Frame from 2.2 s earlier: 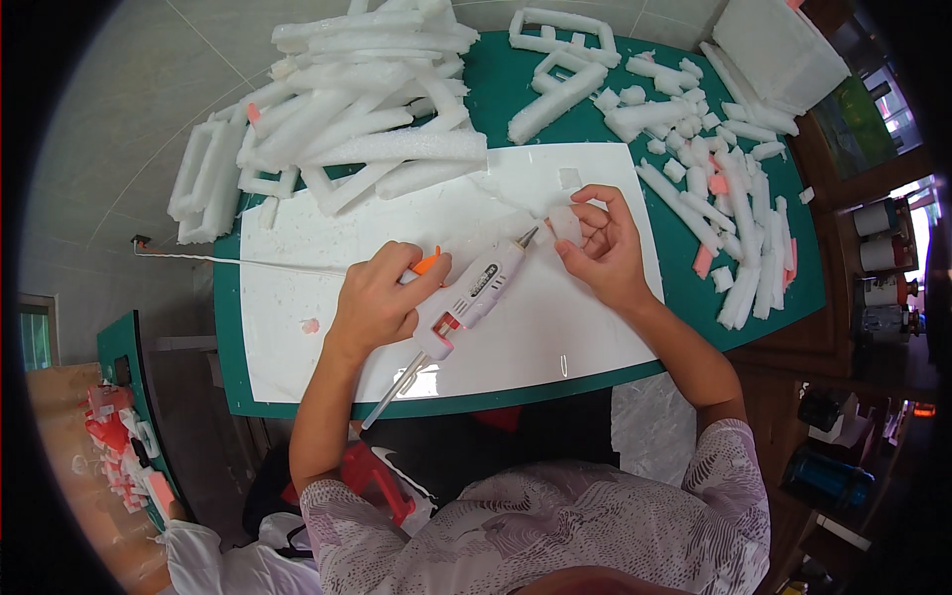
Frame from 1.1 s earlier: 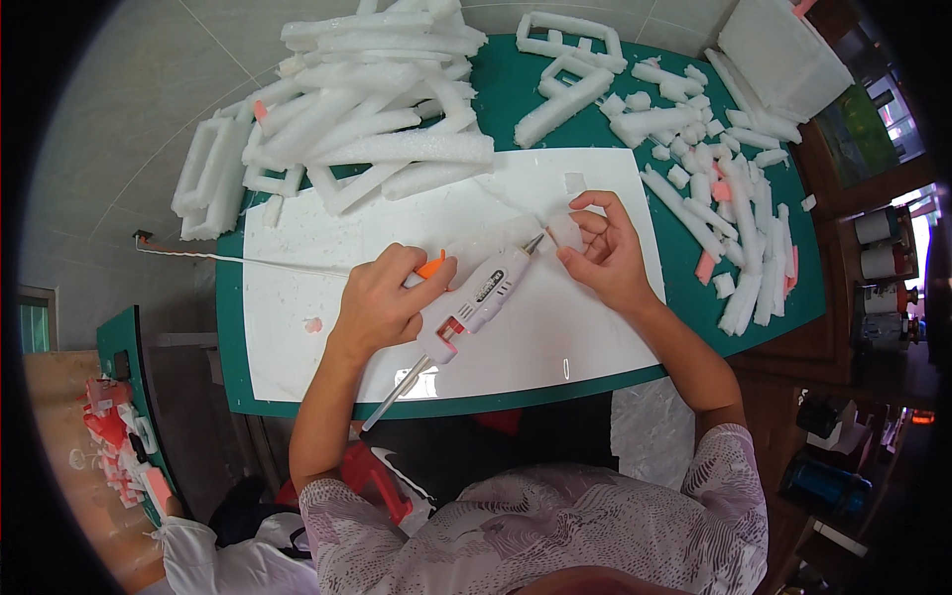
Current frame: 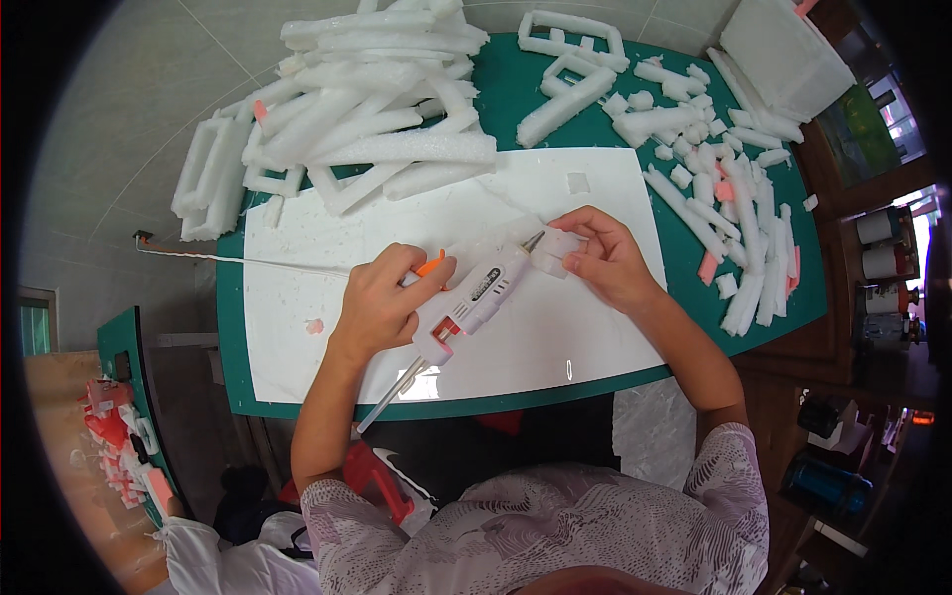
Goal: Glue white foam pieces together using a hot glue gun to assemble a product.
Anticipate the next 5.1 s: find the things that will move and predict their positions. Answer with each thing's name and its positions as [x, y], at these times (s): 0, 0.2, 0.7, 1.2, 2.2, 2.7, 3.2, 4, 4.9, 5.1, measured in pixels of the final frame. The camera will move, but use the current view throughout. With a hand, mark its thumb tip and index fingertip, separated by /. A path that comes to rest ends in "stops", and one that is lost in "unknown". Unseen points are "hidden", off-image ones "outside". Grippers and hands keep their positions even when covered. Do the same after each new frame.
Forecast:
white hot glue gun: [467, 300] [467, 302] [471, 309] [474, 312] [477, 316] stops
small white foam block: [558, 242] [556, 243] [552, 253] [555, 258] [555, 267] [558, 264] [557, 258] [555, 245] stops
small white foam block: [549, 263] [550, 264] [560, 274] [563, 279] [563, 288] [565, 285] [563, 279] [567, 268] stops
left hand: [411, 290]/[447, 264] [413, 291]/[447, 266] [417, 294]/[452, 274] [419, 295]/[452, 273] [418, 297]/[455, 278] [421, 299]/[457, 282] stops
right hand: [562, 262]/[551, 225] [565, 257]/[546, 224] [567, 250]/[534, 236] [569, 256]/[538, 244] [569, 267]/[536, 254] [571, 267]/[537, 249] [570, 260]/[537, 244] [571, 248]/[538, 230] stops

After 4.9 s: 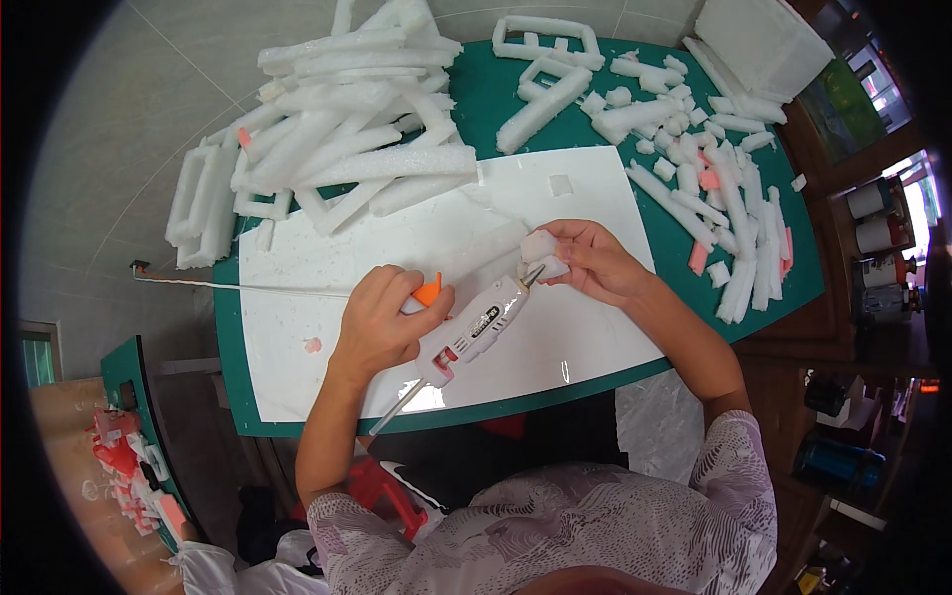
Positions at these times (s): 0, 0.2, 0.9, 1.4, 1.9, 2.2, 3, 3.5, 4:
white hot glue gun: [473, 326] [473, 326] [461, 320] [327, 323] [320, 307] [323, 317] stops
small white foam block: [538, 245] [537, 245] [545, 240] [560, 187] [541, 190] [532, 200] [527, 251] [411, 307] [435, 312]
small white foam block: [552, 268] [550, 267] [553, 263] [562, 207] [544, 204] [535, 214] [536, 224] [557, 259] [546, 268]
white foam strip: hidden hidden hidden [482, 257] [482, 257] [483, 252] [490, 277] [494, 292] [492, 291]
left hand: [419, 315]/[440, 292] [419, 315]/[441, 292] [404, 308]/[434, 285] [292, 350]/[301, 308] [299, 338]/[294, 299] [450, 278]/[439, 232] [542, 286]/[504, 252] [428, 307]/[398, 289] [440, 319]/[428, 294]
right hand: [552, 246]/[524, 230] [551, 246]/[524, 231] [560, 243]/[530, 228] [573, 193]/[547, 178] [554, 188]/[529, 176] [546, 193]/[521, 179] [545, 239]/[526, 206] [569, 267]/[553, 238] [559, 276]/[539, 248]

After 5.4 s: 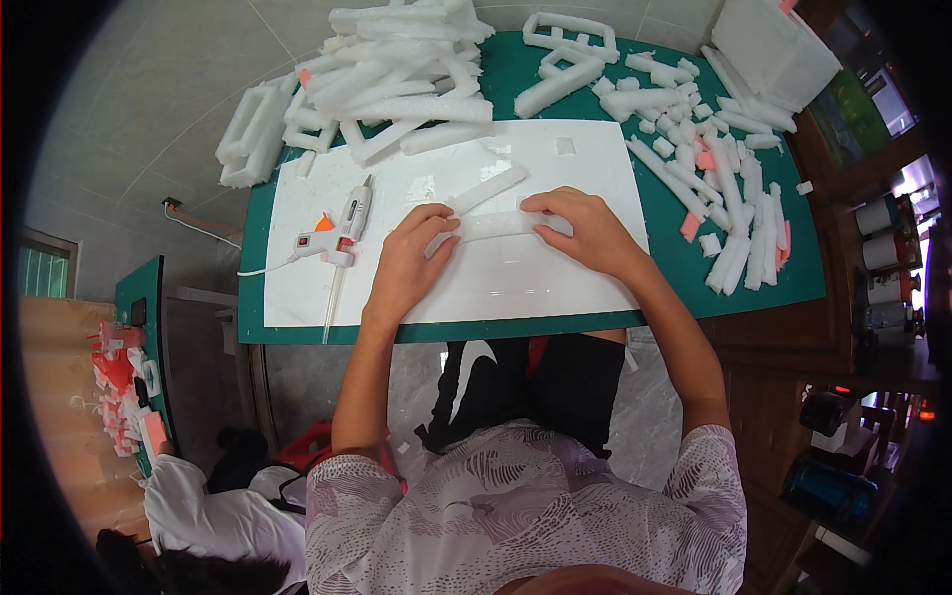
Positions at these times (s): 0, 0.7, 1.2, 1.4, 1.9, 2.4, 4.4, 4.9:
small white foam block: [534, 220] [526, 221] [535, 203] [538, 198] [533, 219] stops
left hand: [451, 239]/[450, 225] [446, 239]/[448, 224] [456, 226]/[458, 203] [459, 239]/[463, 198] [447, 223]/[439, 173] [486, 152]/[501, 128] unknown
right hand: [540, 226]/[527, 205] [531, 228]/[520, 209] [541, 203]/[531, 186] [549, 194]/[535, 172] [563, 187]/[528, 136] [473, 161]/[382, 153] [439, 68]/[395, 34] [473, 72]/[439, 32]

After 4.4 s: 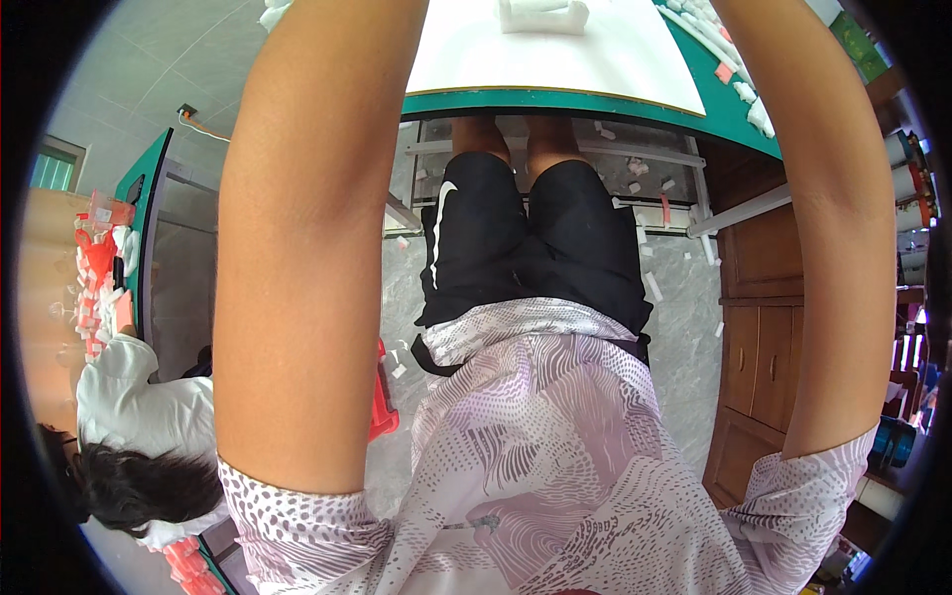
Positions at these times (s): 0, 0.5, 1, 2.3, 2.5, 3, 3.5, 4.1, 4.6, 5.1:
white hot glue gun: [384, 29] [384, 29] [384, 29] [385, 51] [378, 53] outside [464, 31] [456, 30] [453, 34] [467, 31]
white foam strip: [538, 4] [538, 4] [538, 4] [522, 16] outside outside stops
right hand: outside outside outside [543, 25]/[528, 16] [554, 5]/[548, 0] [576, 4]/outside [576, 4]/outside unknown

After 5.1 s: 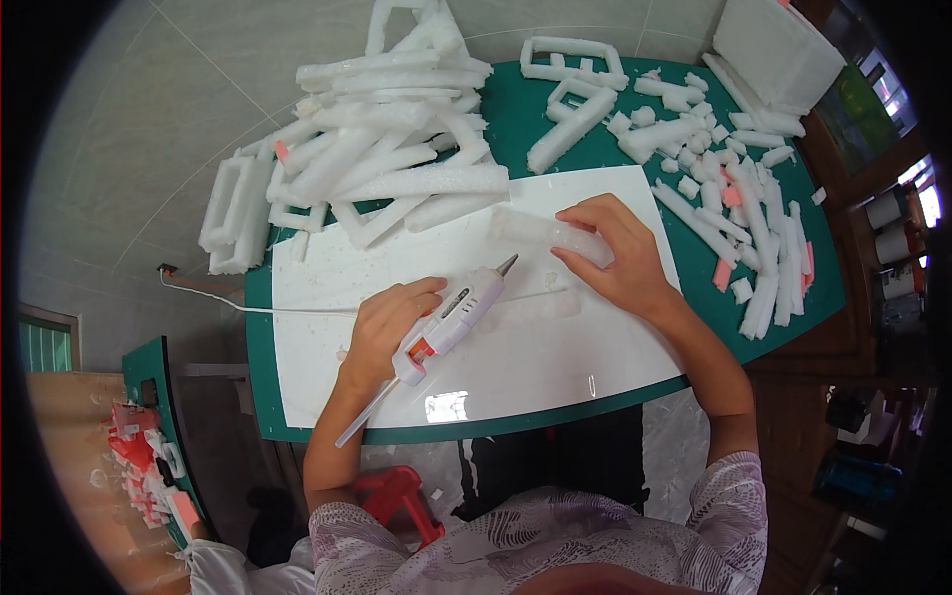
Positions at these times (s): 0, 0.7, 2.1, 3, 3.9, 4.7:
white hot glue gun: [446, 323] [420, 323] [438, 333] [414, 260] [465, 331] [471, 338]
white foam strip: [552, 235] [581, 243] [599, 285] [572, 250] [589, 228] hidden
left hand: [438, 325]/[434, 301] [430, 315]/[418, 301] [435, 328]/[428, 307] [406, 277]/[400, 250] [448, 330]/[442, 305] [444, 328]/[445, 307]
right hand: [562, 249]/[563, 218] [586, 264]/[589, 223] [609, 282]/[569, 262] [577, 257]/[561, 224] [608, 226]/[590, 180] unknown

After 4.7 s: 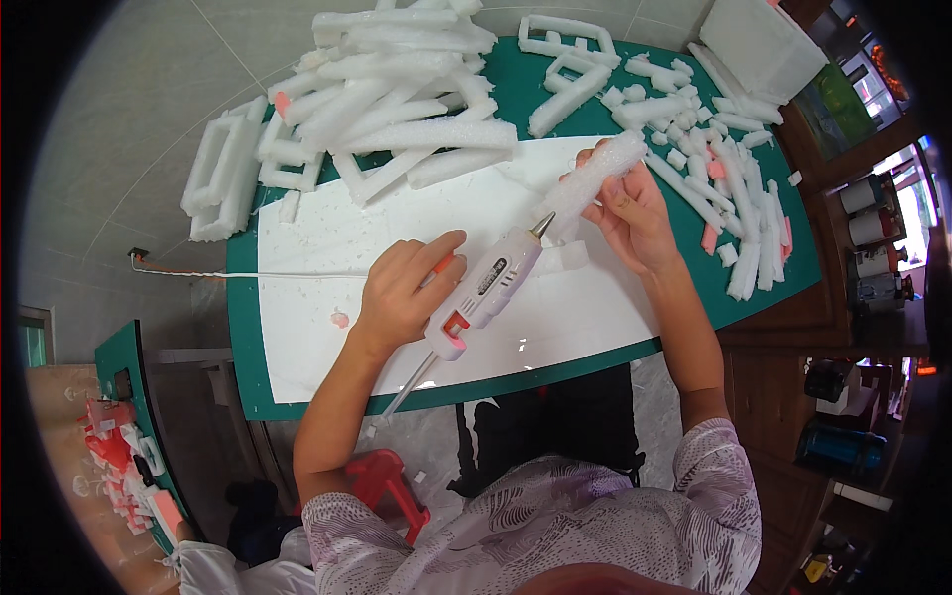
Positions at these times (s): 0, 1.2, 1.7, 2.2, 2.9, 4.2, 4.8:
white hot glue gun: [479, 292] [475, 287] [478, 287] [480, 289] hidden [472, 282] [458, 268]
white foam strip: hidden [597, 183] [597, 184] [595, 182] [593, 180] [601, 178] [614, 170]

